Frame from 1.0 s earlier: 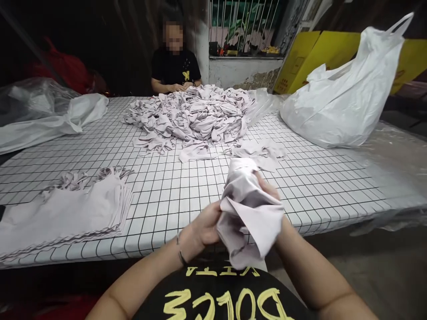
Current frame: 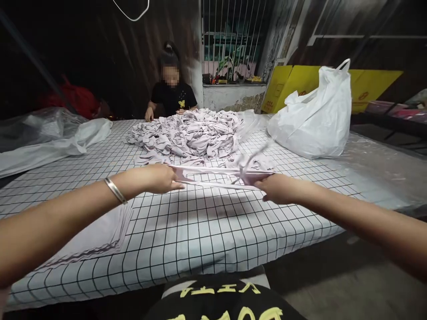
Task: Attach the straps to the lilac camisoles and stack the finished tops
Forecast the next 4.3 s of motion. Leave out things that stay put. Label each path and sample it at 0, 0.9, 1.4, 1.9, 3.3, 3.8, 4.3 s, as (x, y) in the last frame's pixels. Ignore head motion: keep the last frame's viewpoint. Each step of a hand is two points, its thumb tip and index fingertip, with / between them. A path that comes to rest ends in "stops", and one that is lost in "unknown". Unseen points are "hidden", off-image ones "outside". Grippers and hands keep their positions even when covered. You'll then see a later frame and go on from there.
lilac camisole: (223, 176) (222, 212) (216, 213) (212, 191) (204, 164) (210, 186) (214, 217)
right hand: (258, 192)/(253, 185) (244, 224)/(247, 217) (241, 218)/(241, 222) (227, 198)/(227, 198) (242, 147)/(248, 142) (249, 183)/(248, 179) (257, 228)/(257, 223)

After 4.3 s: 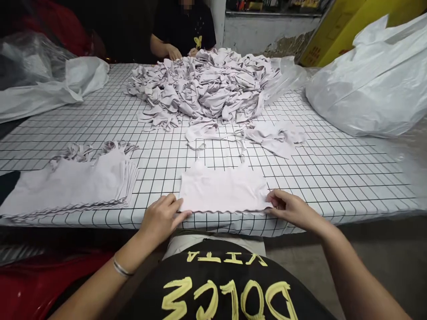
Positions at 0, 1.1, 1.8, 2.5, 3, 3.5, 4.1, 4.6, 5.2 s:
left hand: (183, 208)/(184, 204) (211, 210)/(217, 192) (203, 139)/(203, 139) (213, 133)/(225, 134) (201, 144)/(205, 144) (206, 180)/(204, 181) (209, 181)/(206, 184) (209, 181)/(205, 185) (208, 180)/(205, 179)
right hand: (272, 207)/(272, 202) (261, 182)/(264, 182) (194, 199)/(189, 178) (218, 139)/(204, 151) (218, 135)/(218, 133) (214, 157)/(218, 158) (213, 176)/(218, 177) (213, 177)/(215, 179) (204, 172)/(208, 170)

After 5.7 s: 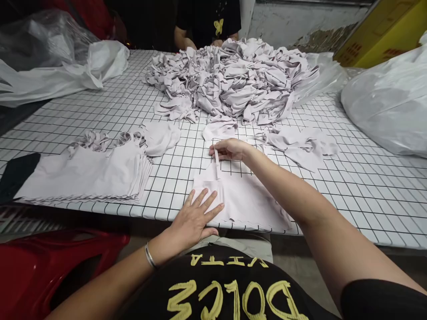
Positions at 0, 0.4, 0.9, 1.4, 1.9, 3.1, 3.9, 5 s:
left hand: (219, 233)/(224, 206) (216, 232)/(224, 206) (226, 234)/(228, 206) (283, 247)/(292, 220) (282, 247)/(293, 221) (286, 162)/(291, 164) (261, 194)/(255, 188) (263, 192)/(256, 193)
right hand: (213, 147)/(211, 146) (219, 145)/(218, 146) (234, 136)/(238, 135) (261, 153)/(268, 159) (260, 157)/(263, 159) (296, 191)/(296, 184) (280, 174)/(278, 173) (267, 188)/(265, 189)

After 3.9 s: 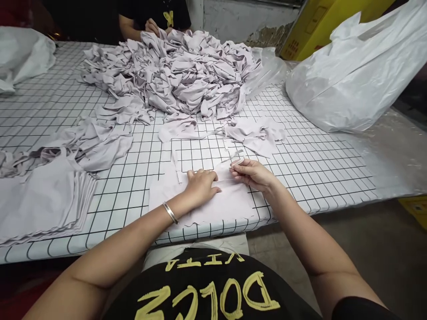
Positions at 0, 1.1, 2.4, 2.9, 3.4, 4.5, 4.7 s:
lilac camisole: (202, 197) (201, 199) (200, 198) (195, 210) outside outside outside
left hand: (222, 189)/(216, 184) (224, 186)/(218, 189) (160, 207)/(152, 211) (152, 219)/(145, 195) outside (7, 211)/(3, 194) (45, 214)/(27, 195)
right hand: (234, 167)/(233, 165) (227, 182)/(225, 184) (245, 200)/(251, 203) (232, 214)/(241, 206) (61, 70)/(61, 70) (52, 193)/(33, 190) (29, 146)/(13, 138)

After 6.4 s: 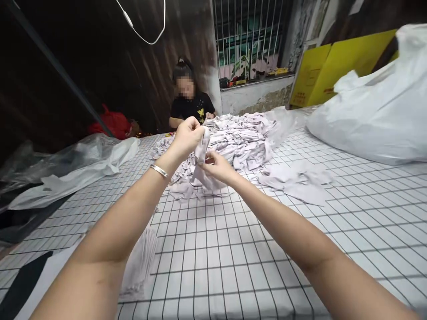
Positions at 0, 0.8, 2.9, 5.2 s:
lilac camisole: (206, 167) (255, 213) (258, 254) (248, 205)
left hand: (199, 132)/(195, 132) (252, 192)/(252, 182) (224, 275)/(224, 278) (214, 210)/(215, 210)
right hand: (199, 164)/(205, 162) (272, 199)/(268, 195) (314, 263)/(311, 260) (283, 194)/(279, 196)

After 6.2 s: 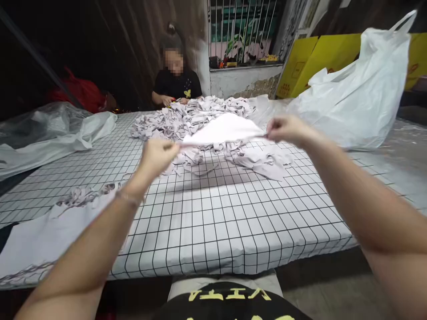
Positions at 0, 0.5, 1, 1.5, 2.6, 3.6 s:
lilac camisole: (223, 132) (224, 201) (221, 222) (216, 224) (220, 222) (215, 226)
left hand: (179, 149)/(177, 156) (182, 214)/(183, 218) (171, 247)/(168, 255) (185, 205)/(186, 205) unknown
right hand: (267, 141)/(268, 135) (269, 212)/(267, 206) (272, 237)/(272, 230) (241, 231)/(229, 222) (200, 265)/(185, 231) (201, 180)/(199, 183)

